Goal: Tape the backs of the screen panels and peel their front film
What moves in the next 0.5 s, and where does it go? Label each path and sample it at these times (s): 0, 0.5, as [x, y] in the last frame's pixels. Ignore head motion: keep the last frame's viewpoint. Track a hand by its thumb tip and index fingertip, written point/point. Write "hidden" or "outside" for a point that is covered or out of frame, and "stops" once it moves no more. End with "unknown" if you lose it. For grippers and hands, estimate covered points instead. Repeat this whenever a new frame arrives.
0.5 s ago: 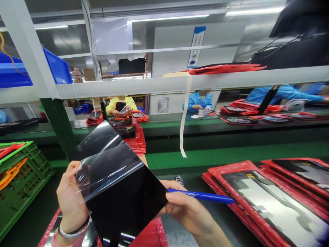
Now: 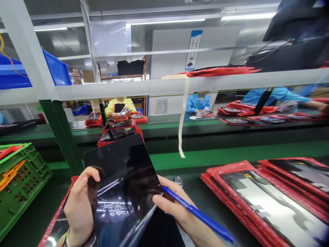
blue pen: [198, 214] [169, 211]
left hand: [86, 176]/[95, 183] [91, 180]/[101, 186]
right hand: [152, 197]/[145, 181] [144, 214]/[157, 166]

